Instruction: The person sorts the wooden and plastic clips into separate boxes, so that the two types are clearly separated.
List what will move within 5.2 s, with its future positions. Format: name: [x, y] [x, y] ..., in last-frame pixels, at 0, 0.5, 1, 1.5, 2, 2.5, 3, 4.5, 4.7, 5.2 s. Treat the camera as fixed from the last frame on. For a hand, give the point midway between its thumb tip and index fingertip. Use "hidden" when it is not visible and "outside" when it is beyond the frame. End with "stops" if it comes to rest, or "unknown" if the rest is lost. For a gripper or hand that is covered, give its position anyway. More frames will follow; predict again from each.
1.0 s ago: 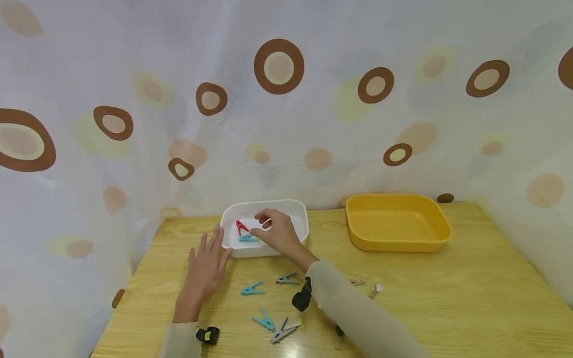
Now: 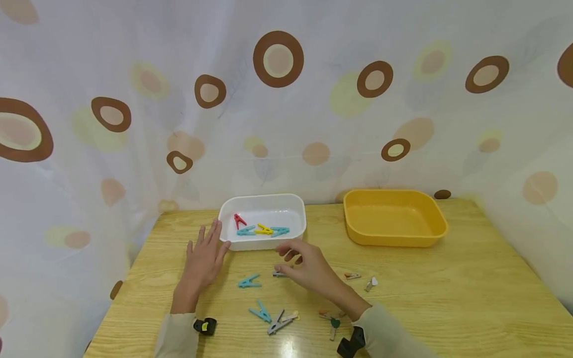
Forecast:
gray plastic clip: [278, 323] [278, 323] [278, 323] [278, 324] [274, 313] [283, 295] [286, 286] [276, 227] [272, 222] [262, 213]
right hand: [282, 256] [284, 287] [286, 314] [286, 318] [285, 306] [293, 287] [299, 279] [289, 226] [284, 221] [274, 212]

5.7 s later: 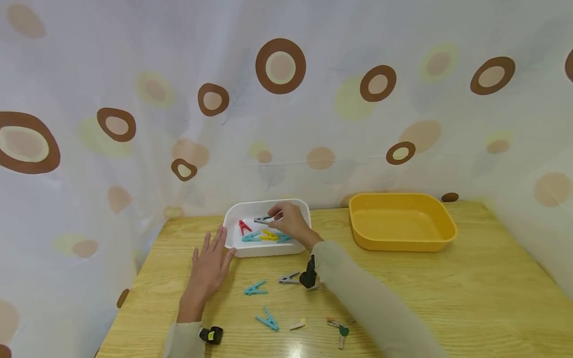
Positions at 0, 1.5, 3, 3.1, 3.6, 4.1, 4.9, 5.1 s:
gray plastic clip: [288, 279] [288, 279] [288, 279] [288, 279] [288, 280] [288, 279] [278, 253] [275, 244]
right hand: [275, 218] [278, 217] [297, 265] [297, 266] [301, 274] [301, 273] [292, 249] [289, 241]

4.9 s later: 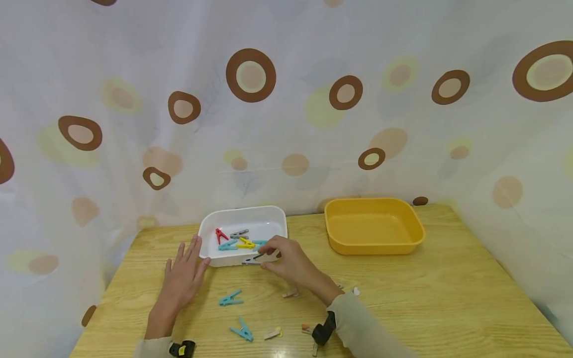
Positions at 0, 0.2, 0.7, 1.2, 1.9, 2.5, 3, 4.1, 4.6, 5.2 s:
gray plastic clip: [252, 261] [250, 251] [241, 235] [235, 228] [234, 223] [233, 224] [234, 226] stops
right hand: [268, 256] [265, 248] [256, 232] [250, 224] [247, 219] [246, 220] [246, 220] [257, 227] [258, 229] [261, 244]

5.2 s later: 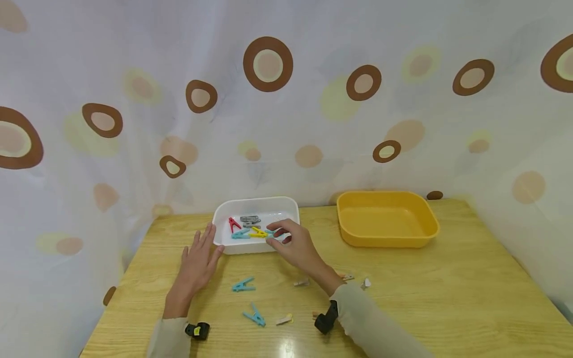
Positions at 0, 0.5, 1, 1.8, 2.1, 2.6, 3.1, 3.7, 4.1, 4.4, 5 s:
light blue plastic clip: [256, 316] [256, 316] [256, 316] [255, 316] [255, 316] [255, 317] [258, 301] [268, 262] [272, 239] [273, 234] [275, 223]
right hand: [274, 232] [279, 256] [268, 284] [264, 314] [267, 312] [267, 310] [270, 296] [280, 260] [283, 239] [285, 233] [286, 222]

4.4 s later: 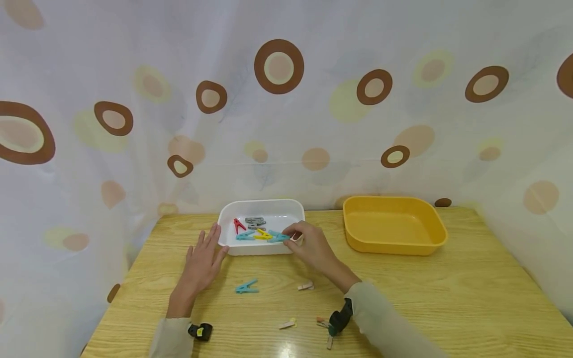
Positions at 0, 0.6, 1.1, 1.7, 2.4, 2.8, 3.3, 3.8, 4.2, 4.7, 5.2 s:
light blue plastic clip: [278, 237] [281, 225] [282, 221] [280, 219] [281, 227] stops
right hand: [290, 236] [292, 225] [292, 219] [290, 218] [290, 217] [291, 216] [284, 227] [274, 253] [267, 268] [261, 282] [259, 285]

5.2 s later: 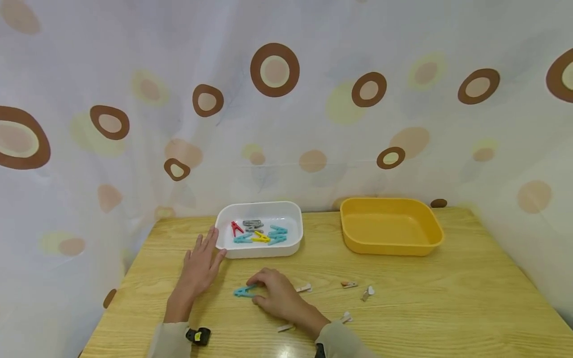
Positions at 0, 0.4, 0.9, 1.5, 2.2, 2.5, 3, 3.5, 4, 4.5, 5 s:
light blue plastic clip: [244, 292] [245, 291] [246, 292] [251, 276] [268, 257] [276, 247] [284, 235] [289, 218] [288, 213] [286, 214] [285, 221]
right hand: [257, 288] [259, 288] [262, 285] [267, 272] [282, 254] [289, 248] [298, 235] [302, 217] [299, 213] [297, 213] [294, 211]

